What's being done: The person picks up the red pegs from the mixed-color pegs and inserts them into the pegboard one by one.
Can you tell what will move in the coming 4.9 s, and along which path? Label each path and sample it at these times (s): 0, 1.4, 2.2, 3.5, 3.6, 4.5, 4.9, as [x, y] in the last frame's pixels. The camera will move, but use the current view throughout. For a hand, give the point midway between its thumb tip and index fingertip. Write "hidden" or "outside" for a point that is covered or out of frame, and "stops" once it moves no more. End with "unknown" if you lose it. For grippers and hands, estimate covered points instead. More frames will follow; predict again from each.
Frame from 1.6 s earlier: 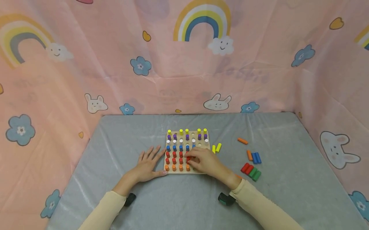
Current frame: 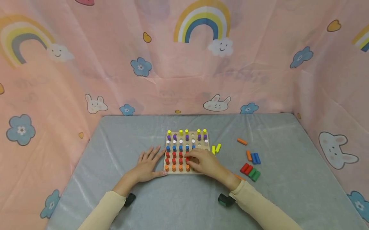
red peg: [244, 168] hidden [245, 168] [243, 163] [243, 162] [236, 156] [234, 155]
right hand: [191, 159] [225, 158] [245, 166] [242, 163] [241, 162] [237, 157] [236, 156]

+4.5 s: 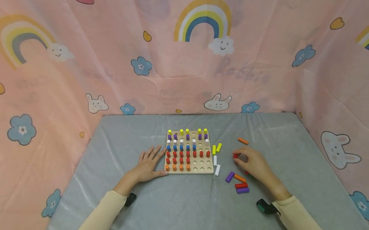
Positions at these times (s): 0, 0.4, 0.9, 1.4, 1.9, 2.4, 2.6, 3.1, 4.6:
red peg: [236, 156] [235, 155] [227, 155] [216, 155] [206, 157] [200, 157] [198, 158] [195, 158] [195, 161]
right hand: [238, 157] [236, 156] [228, 156] [218, 157] [208, 158] [202, 158] [200, 159] [198, 159] [205, 159]

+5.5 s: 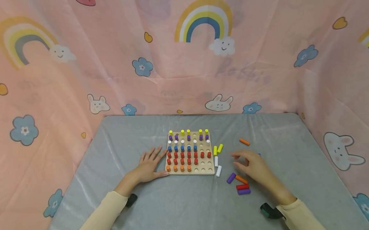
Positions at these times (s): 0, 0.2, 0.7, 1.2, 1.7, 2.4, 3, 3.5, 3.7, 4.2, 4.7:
red peg: [251, 170] [251, 170] [251, 170] [250, 170] [247, 167] [245, 163] [241, 159] [240, 159] [237, 159] [228, 158] [217, 158]
right hand: [237, 159] [242, 160] [252, 165] [252, 169] [248, 167] [245, 164] [243, 158] [243, 159] [241, 158] [230, 157] [221, 157]

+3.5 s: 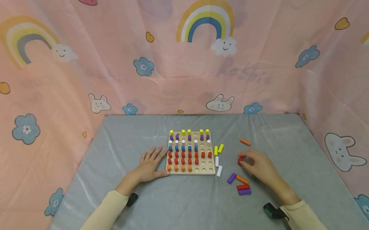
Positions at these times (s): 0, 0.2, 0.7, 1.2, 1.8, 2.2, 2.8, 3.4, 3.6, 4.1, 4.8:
red peg: [240, 160] [238, 159] [229, 158] [218, 158] [210, 158] [206, 158] [204, 160] stops
right hand: [243, 160] [242, 158] [231, 157] [221, 157] [213, 158] [209, 159] [207, 160] [206, 161] [206, 160] [210, 160] [229, 170]

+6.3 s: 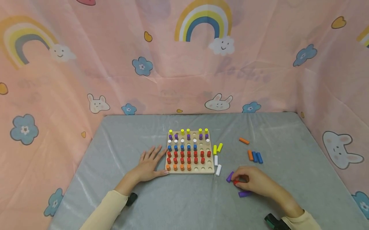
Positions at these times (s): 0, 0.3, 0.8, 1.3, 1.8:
red peg: [236, 182] [234, 178] [228, 170] [220, 164] [214, 161]
right hand: [237, 182] [236, 179] [230, 171] [223, 166] [218, 159]

